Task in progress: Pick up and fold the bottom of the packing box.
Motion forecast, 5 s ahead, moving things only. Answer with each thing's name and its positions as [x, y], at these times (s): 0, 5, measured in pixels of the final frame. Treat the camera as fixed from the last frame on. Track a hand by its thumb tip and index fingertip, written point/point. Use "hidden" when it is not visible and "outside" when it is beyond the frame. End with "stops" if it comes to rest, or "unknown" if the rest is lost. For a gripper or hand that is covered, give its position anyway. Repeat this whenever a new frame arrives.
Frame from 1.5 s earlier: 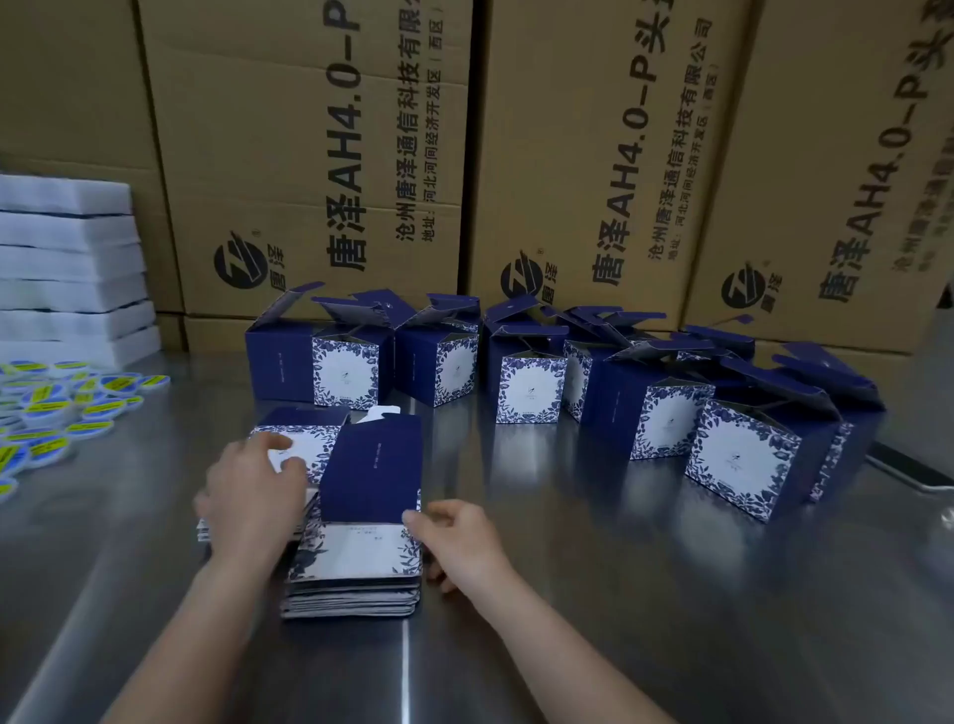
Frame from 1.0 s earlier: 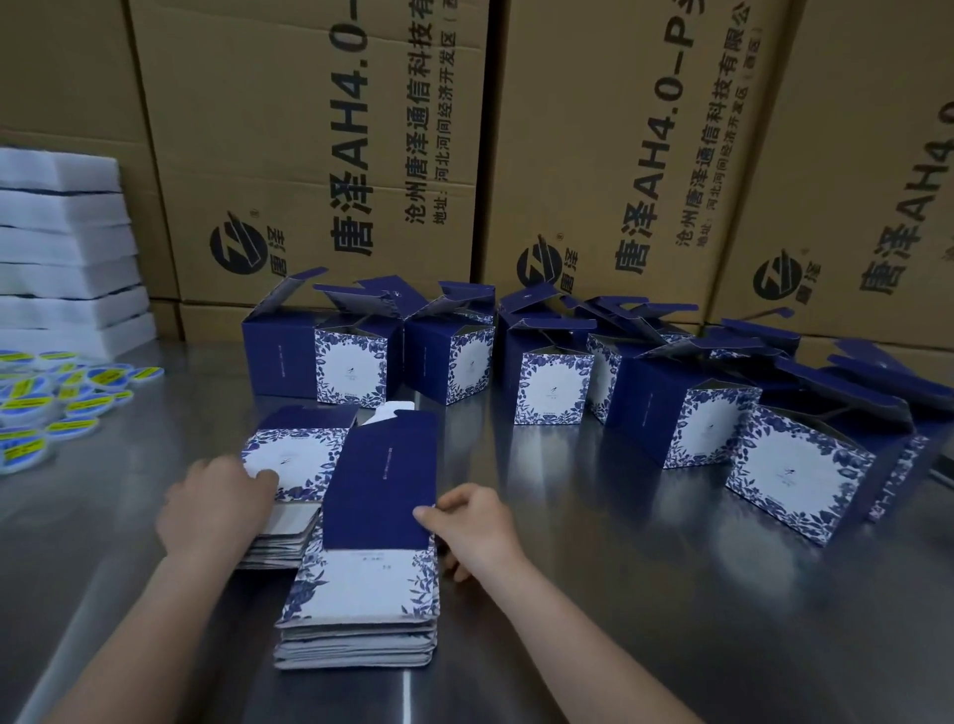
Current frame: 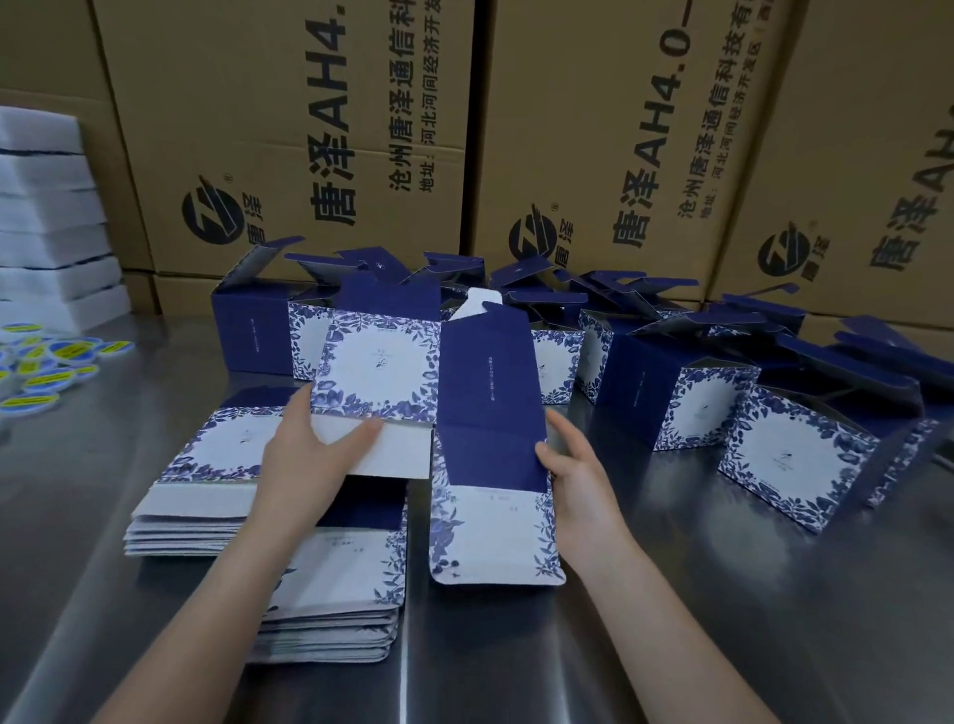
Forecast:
navy and white floral packing box: [440, 411] [401, 415]
left hand: [374, 415]/[330, 382] [381, 403]/[447, 405]
right hand: [533, 448]/[536, 410] [461, 469]/[473, 390]

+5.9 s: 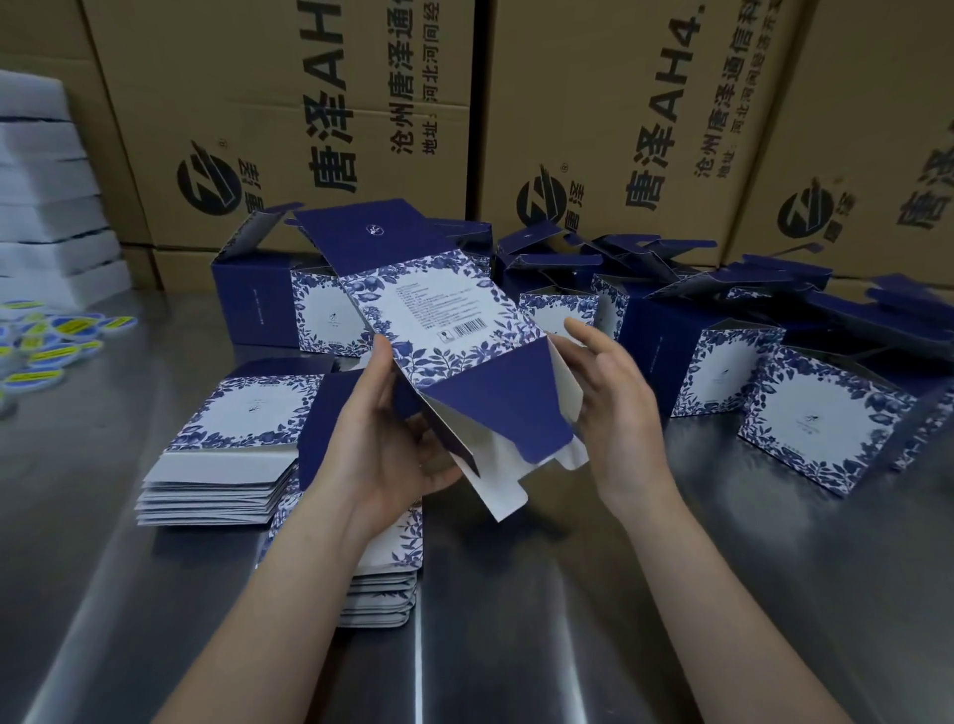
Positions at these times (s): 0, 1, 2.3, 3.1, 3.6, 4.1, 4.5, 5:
navy and white floral packing box: [455, 351] [523, 333] [489, 348] [493, 355] [525, 398] [523, 400] [517, 397] [509, 399]
left hand: [402, 337]/[450, 356] [463, 393]/[431, 319] [412, 351]/[411, 335] [428, 384]/[416, 346] [451, 409]/[459, 325] [452, 409]/[463, 325] [464, 402]/[467, 321] [470, 393]/[461, 329]
right hand: [586, 349]/[562, 325] [592, 355]/[591, 364] [553, 366]/[562, 360] [551, 379]/[587, 349] [552, 376]/[593, 327] [598, 360]/[579, 336] [583, 375]/[561, 314] [555, 381]/[549, 323]

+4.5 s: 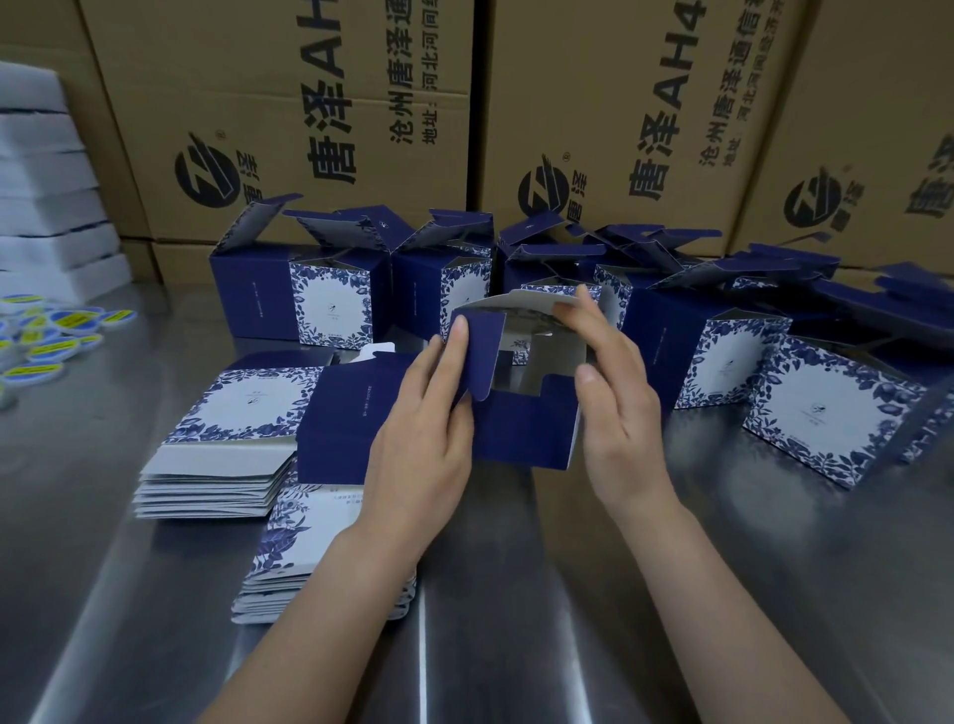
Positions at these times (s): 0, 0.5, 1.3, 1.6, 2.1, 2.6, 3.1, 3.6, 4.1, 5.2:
navy and white floral packing box: [517, 388] [510, 390] [498, 396] [498, 397] [501, 395] [504, 389] [509, 394] [508, 397] [506, 408] [509, 405]
left hand: [464, 393]/[466, 311] [470, 384]/[460, 319] [442, 351]/[431, 313] [437, 353]/[430, 316] [434, 343]/[431, 314] [448, 368]/[428, 312] [454, 371]/[448, 295] [486, 391]/[465, 326] [484, 397]/[454, 322] [493, 397]/[440, 303]
right hand: [584, 365]/[563, 303] [556, 372]/[550, 312] [557, 352]/[565, 301] [559, 354]/[566, 303] [564, 342]/[574, 297] [558, 359]/[579, 295] [571, 362]/[549, 318] [543, 372]/[551, 319] [509, 407]/[542, 323] [520, 390]/[547, 318]

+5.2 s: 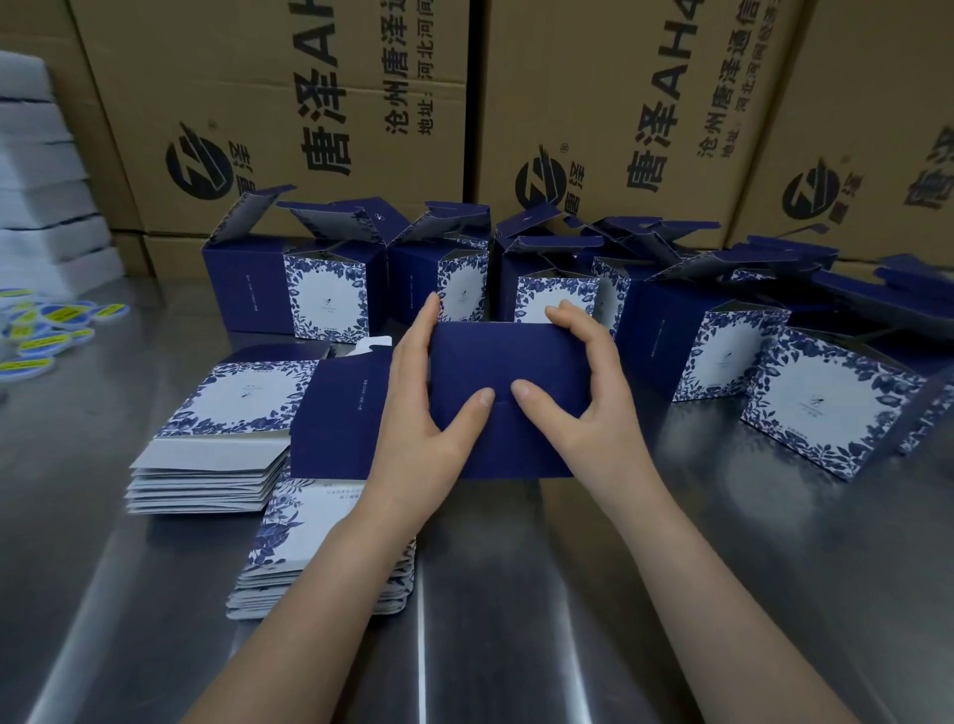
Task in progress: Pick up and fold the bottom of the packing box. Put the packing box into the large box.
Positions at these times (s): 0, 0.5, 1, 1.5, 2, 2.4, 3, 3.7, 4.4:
navy and white floral packing box: [507, 397] [506, 376] [540, 326] [496, 355] [488, 352] [501, 367] [516, 357] [521, 373] [521, 369]
left hand: [491, 389]/[437, 294] [519, 423]/[510, 322] [404, 358]/[381, 315] [402, 357]/[423, 347] [411, 358]/[409, 331] [434, 381]/[420, 325] [469, 416]/[438, 340] [458, 423]/[443, 351] [454, 428]/[439, 353]
right hand: [518, 381]/[545, 309] [491, 389]/[552, 303] [639, 326]/[618, 318] [603, 342]/[567, 334] [552, 388]/[511, 370] [548, 386]/[532, 332] [471, 388]/[479, 393] [481, 377]/[485, 405] [449, 410]/[456, 428]

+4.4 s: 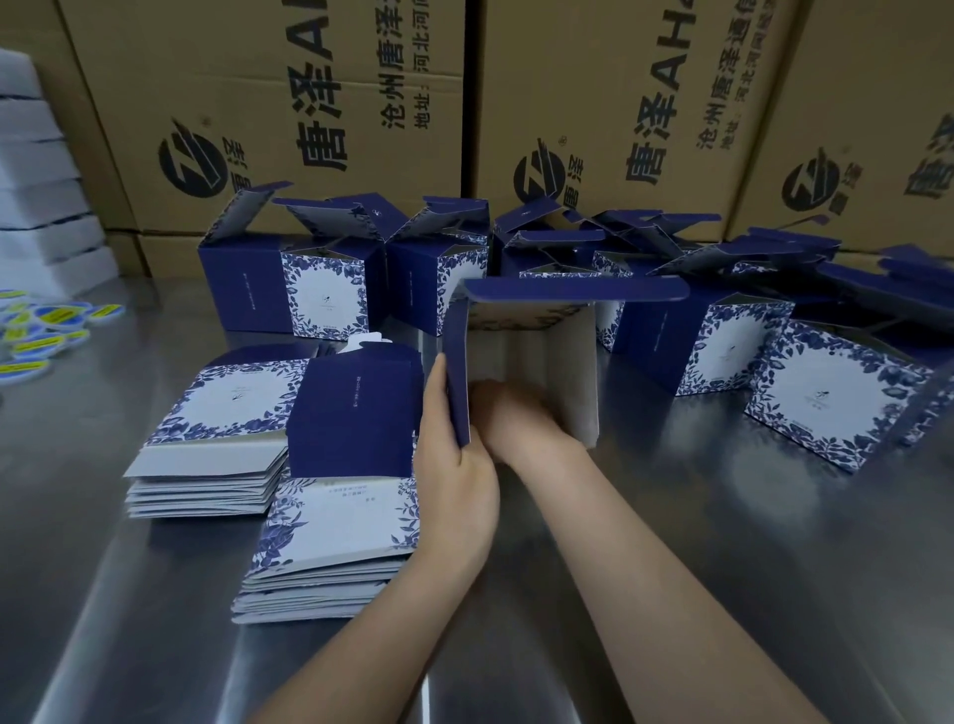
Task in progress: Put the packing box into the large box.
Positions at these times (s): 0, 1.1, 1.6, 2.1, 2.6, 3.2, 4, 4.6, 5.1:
navy and white floral packing box: [525, 366] [521, 375] [527, 369] [517, 360] [538, 385] [537, 414] [534, 418] [532, 426] [523, 432]
left hand: [458, 426]/[442, 350] [460, 417]/[437, 350] [464, 435]/[439, 338] [457, 413]/[419, 304] [514, 370]/[475, 297] [469, 373]/[487, 345] [465, 364]/[443, 291] [460, 358]/[476, 330] [466, 374]/[478, 342]
right hand: [452, 408]/[460, 426] [454, 408]/[467, 430] [460, 387]/[473, 386] [686, 318]/[672, 265] [594, 313]/[583, 289] [578, 327]/[582, 304] [579, 333]/[581, 293] [573, 338]/[564, 318] [565, 353]/[551, 324]

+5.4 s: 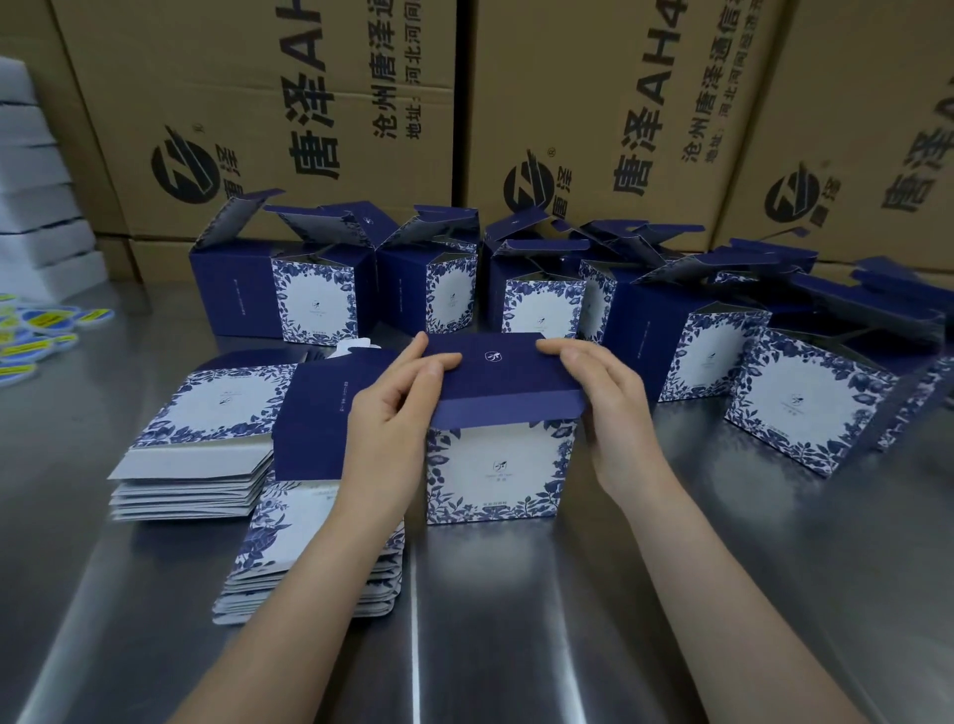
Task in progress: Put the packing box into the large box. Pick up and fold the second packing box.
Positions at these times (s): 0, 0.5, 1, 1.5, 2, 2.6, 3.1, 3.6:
navy and white floral packing box: [499, 427] [480, 420] [479, 417] [476, 417] [467, 387] [453, 325] [455, 313] [443, 310]
left hand: [439, 363]/[468, 353] [467, 393]/[482, 370] [471, 398]/[478, 385] [465, 398]/[467, 372] [406, 372]/[415, 345] [425, 452]/[383, 390] [414, 453]/[390, 395] [420, 439]/[395, 398]
right hand: [556, 351]/[536, 346] [516, 390]/[512, 369] [509, 394]/[506, 374] [507, 397]/[505, 375] [497, 362]/[490, 346] [471, 287]/[477, 289] [494, 280]/[484, 277] [408, 386]/[413, 398]

